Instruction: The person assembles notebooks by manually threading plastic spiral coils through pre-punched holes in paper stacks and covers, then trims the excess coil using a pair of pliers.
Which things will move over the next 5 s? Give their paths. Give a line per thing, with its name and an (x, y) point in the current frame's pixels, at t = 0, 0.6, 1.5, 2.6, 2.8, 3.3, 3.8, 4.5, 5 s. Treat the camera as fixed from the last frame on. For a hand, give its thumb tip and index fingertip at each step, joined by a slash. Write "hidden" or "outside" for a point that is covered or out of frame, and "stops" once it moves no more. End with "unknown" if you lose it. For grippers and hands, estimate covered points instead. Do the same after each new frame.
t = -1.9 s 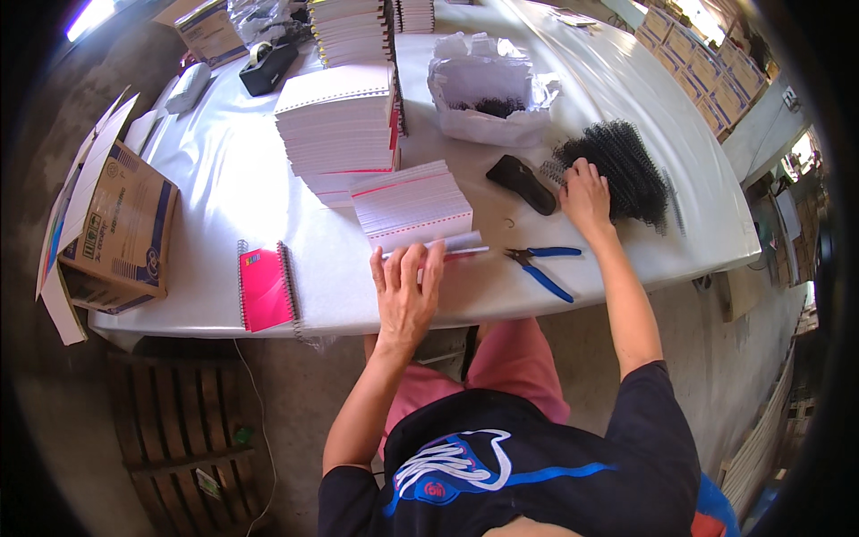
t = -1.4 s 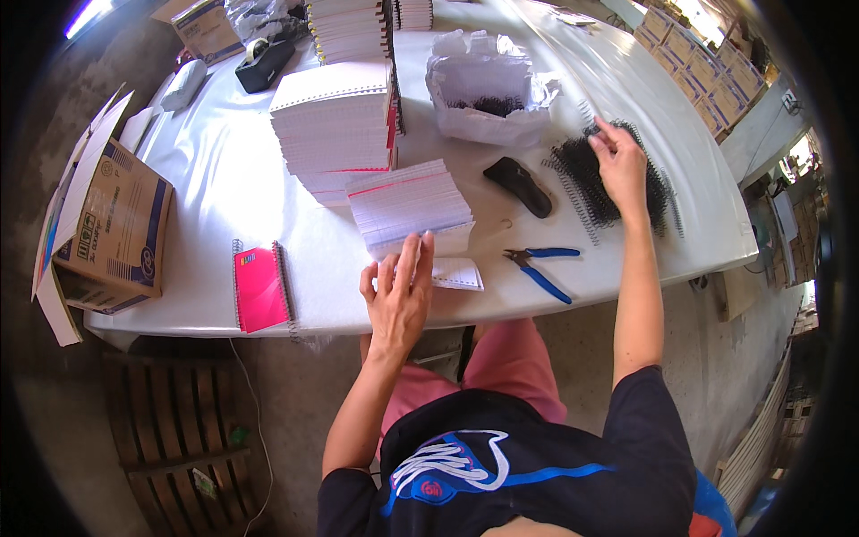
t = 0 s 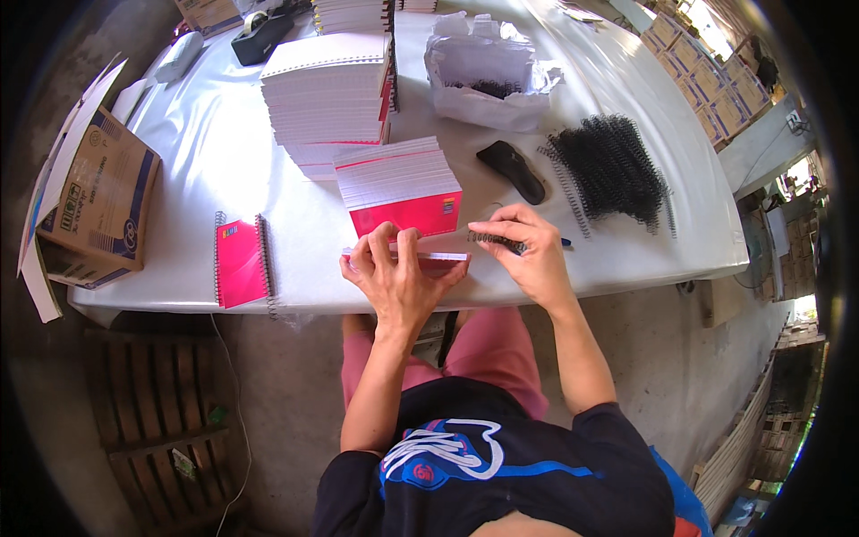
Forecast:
blue-handled pliers: (564, 244) (564, 244) (564, 244) (564, 244) (564, 244) (564, 244) (526, 251) (483, 313) (535, 240)
black rubber pad: (511, 170) (511, 170) (536, 151) (525, 280) (514, 282) (442, 267) (529, 183) stops
pink notebook: (408, 262) (411, 262) (426, 274) (454, 277) (451, 279) (458, 281) (449, 246) (463, 239) (336, 243)
black spiral coil: (498, 242) (496, 263) (504, 287) (498, 289) (487, 288) (479, 291) (462, 236) (470, 234) (306, 226)
left hand: (455, 255)/(416, 242) (463, 267)/(423, 238) (467, 286)/(432, 268) (481, 292)/(417, 237) (479, 293)/(416, 238) (465, 281)/(413, 245) (443, 262)/(431, 245) (450, 276)/(450, 242) (296, 276)/(265, 256)
right hand: (485, 245)/(476, 225) (485, 277)/(471, 258) (549, 183)/(547, 159) (505, 278)/(494, 265) (498, 267)/(479, 252) (481, 264)/(456, 255) (529, 268)/(538, 236) (479, 331)/(473, 291) (531, 258)/(536, 227)

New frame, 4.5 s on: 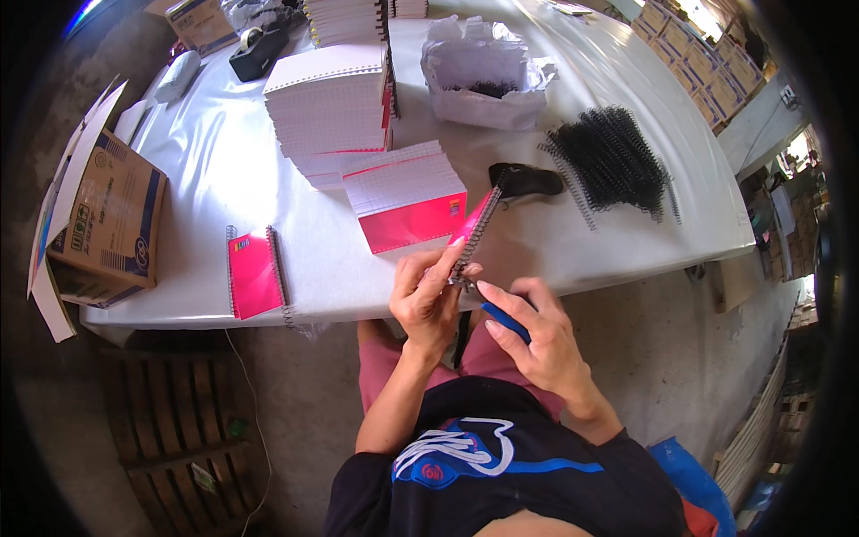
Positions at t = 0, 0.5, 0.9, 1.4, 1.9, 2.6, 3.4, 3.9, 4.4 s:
blue-handled pliers: (494, 309) (539, 235) (547, 234) stops
pink notebook: (470, 238) (356, 245) (249, 264) (267, 267) (246, 275) stops
short stack of pink-covered punched paper: (405, 196) (405, 196) (405, 196) (405, 196) (405, 196) (404, 197) (405, 195) (399, 172) (408, 191)
black spiral coil: (476, 232) (325, 231) (210, 258) (241, 267) (220, 278) stops
left hand: (460, 275)/(458, 242) (310, 283)/(278, 266) (229, 309)/(207, 302) (260, 315)/(238, 295) (248, 319)/(210, 306) (404, 246)/(341, 178) (421, 259)/(287, 207) (369, 275)/(253, 270) (422, 251)/(405, 174)
right hand: (491, 327)/(483, 288) (539, 252)/(542, 222) (249, 239)/(250, 180) (270, 249)/(268, 222) (267, 264)/(254, 234) (429, 239)/(448, 132) (482, 252)/(502, 117) (421, 222)/(399, 89) (462, 237)/(420, 126)

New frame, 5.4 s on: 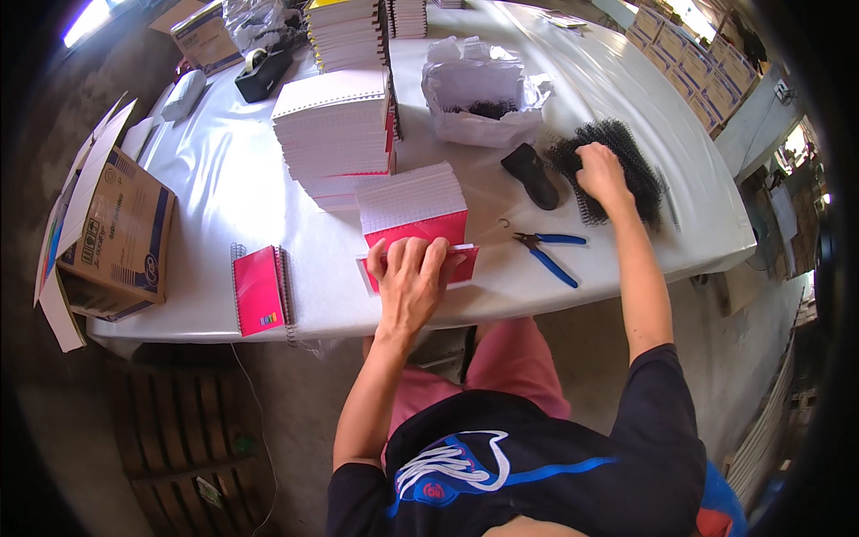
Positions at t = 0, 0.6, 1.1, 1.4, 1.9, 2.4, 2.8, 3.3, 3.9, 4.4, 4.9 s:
black rubber pad: (530, 176) (530, 176) (530, 176) (530, 176) (530, 176) (528, 166) (547, 253) (495, 297) (482, 210) stops
pink notebook: (419, 262) (411, 289) (418, 291) (418, 288) (423, 290) (437, 293) (437, 298) (441, 294) (447, 286) stops
black spiral coil: (585, 181) (541, 229) (496, 267) (502, 270) (503, 285) (523, 289) (527, 303) (536, 301) (517, 280) (504, 277) (531, 282)
left hand: (452, 260)/(444, 241) (463, 277)/(428, 268) (466, 284)/(434, 279) (468, 283)/(435, 275) (471, 289)/(431, 275) (471, 300)/(435, 283) (479, 306)/(434, 287) (483, 306)/(444, 282) (482, 286)/(445, 278) (478, 285)/(452, 277) (472, 290)/(452, 277)
right hand: (584, 171)/(579, 160) (531, 225)/(507, 191) (485, 278)/(477, 264) (488, 282)/(484, 272) (494, 297)/(475, 254) (529, 203)/(525, 178) (533, 255)/(522, 236) (518, 299)/(504, 280) (498, 287)/(500, 263) (488, 291)/(493, 272) (486, 282)/(494, 280)

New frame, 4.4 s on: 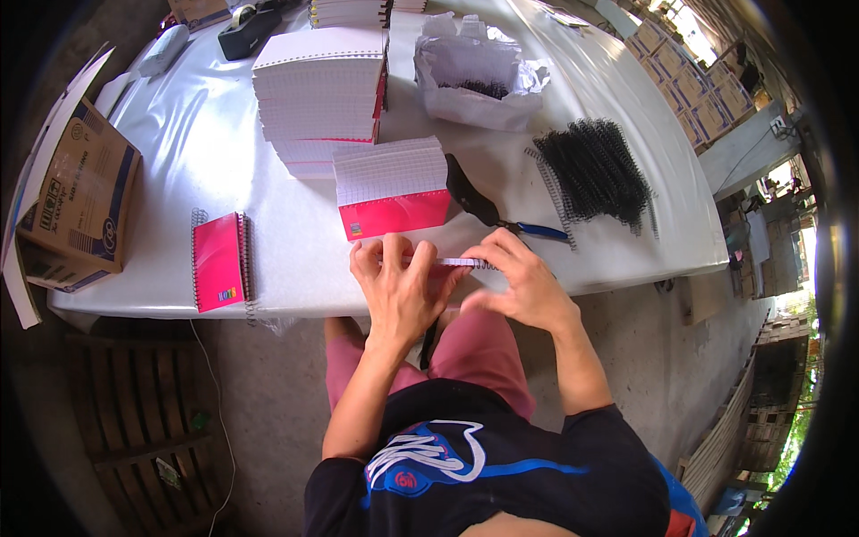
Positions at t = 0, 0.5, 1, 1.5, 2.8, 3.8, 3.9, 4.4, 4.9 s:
blue-handled pliers: (532, 234) (532, 234) (532, 234) (532, 234) (614, 221) (510, 273) (506, 273) (577, 240) (548, 225)
black rubber pad: (468, 192) (468, 192) (470, 186) (523, 264) (475, 175) stops
black spiral coil: (486, 264) (513, 273) (519, 298) (515, 303) (544, 253) (525, 229) (514, 231) (515, 248) (507, 295)
left hand: (455, 270)/(430, 260) (448, 275)/(430, 260) (465, 292)/(425, 264) (472, 293)/(428, 269) (473, 261)/(468, 251) (467, 256)/(475, 230) (468, 255)/(475, 230) (469, 264)/(447, 263) (462, 292)/(429, 275)
right hand: (467, 279)/(474, 259) (465, 269)/(474, 267) (484, 209)/(484, 172) (500, 275)/(482, 264) (620, 215)/(621, 193) (500, 289)/(508, 252) (498, 287)/(512, 255) (546, 236)/(558, 241) (492, 206)/(497, 182)

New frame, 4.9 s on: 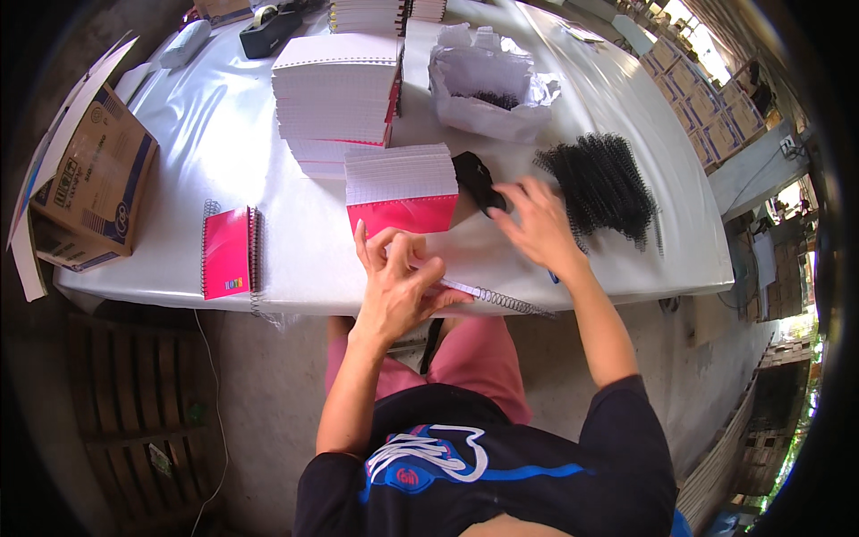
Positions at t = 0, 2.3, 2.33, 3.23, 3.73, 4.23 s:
blue-handled pliers: (552, 273) (552, 273) (552, 273) (545, 248) (578, 221) (634, 188)
black rubber pad: (478, 183) (458, 252) (480, 252) (533, 209) stops
pink notebook: (432, 285) (456, 281) (457, 279) (468, 277) (453, 238) (453, 236)
black spiral coil: (507, 302) (482, 288) (483, 285) (483, 264) (465, 224) (459, 223)
left hand: (463, 297)/(432, 278) (473, 294)/(419, 234) (473, 295)/(419, 236) (447, 258)/(436, 249) (439, 250)/(429, 230) (436, 249)/(422, 228)
right hand: (499, 215)/(504, 192) (462, 259)/(447, 247) (463, 262)/(447, 248) (535, 253)/(558, 216) (570, 224)/(591, 190) (624, 203)/(634, 155)

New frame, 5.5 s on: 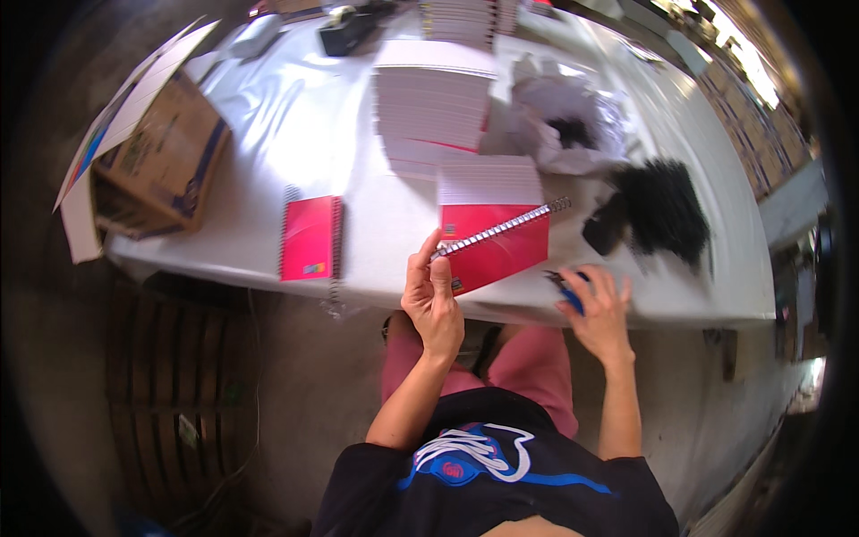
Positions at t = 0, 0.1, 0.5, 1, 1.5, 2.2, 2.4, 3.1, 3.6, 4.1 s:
blue-handled pliers: (569, 290) (579, 275) (582, 264) stops
black rubber pad: (605, 226) (605, 226) (605, 226) (605, 226) (605, 226) (588, 197) (562, 205) stops
pink notebook: (495, 252) (459, 261) (334, 248) (316, 222) (310, 235) stops
pink notebook: hidden hidden hidden hidden hidden (489, 216) (489, 216) (486, 222) (486, 230) (470, 257)
black spiral coil: (503, 227) (467, 235) (316, 215) (348, 232) (337, 247) (330, 245) stops
black spiral coil: hidden hidden hidden hidden hidden hidden hidden hidden (661, 175) (581, 280)
pile of black spiral coils: (662, 208) (662, 208) (662, 208) (662, 208) (662, 208) (662, 208) (662, 208) (704, 214) stops
left hand: (443, 258)/(433, 232) (394, 268)/(391, 243) (263, 285)/(247, 268) (266, 233)/(251, 220) (304, 242)/(282, 225) (481, 220)/(492, 187) (484, 221)/(486, 188) (485, 226)/(487, 193) (484, 236)/(496, 219) (491, 268)/(488, 241)
right hand: (561, 304)/(568, 268) (561, 288)/(579, 247) (361, 243)/(400, 145) (319, 206)/(332, 169) (353, 238)/(349, 207) (557, 240)/(565, 230) (582, 211)/(586, 198) (662, 207)/(662, 187) (659, 180)/(654, 169) (577, 246)/(558, 225)

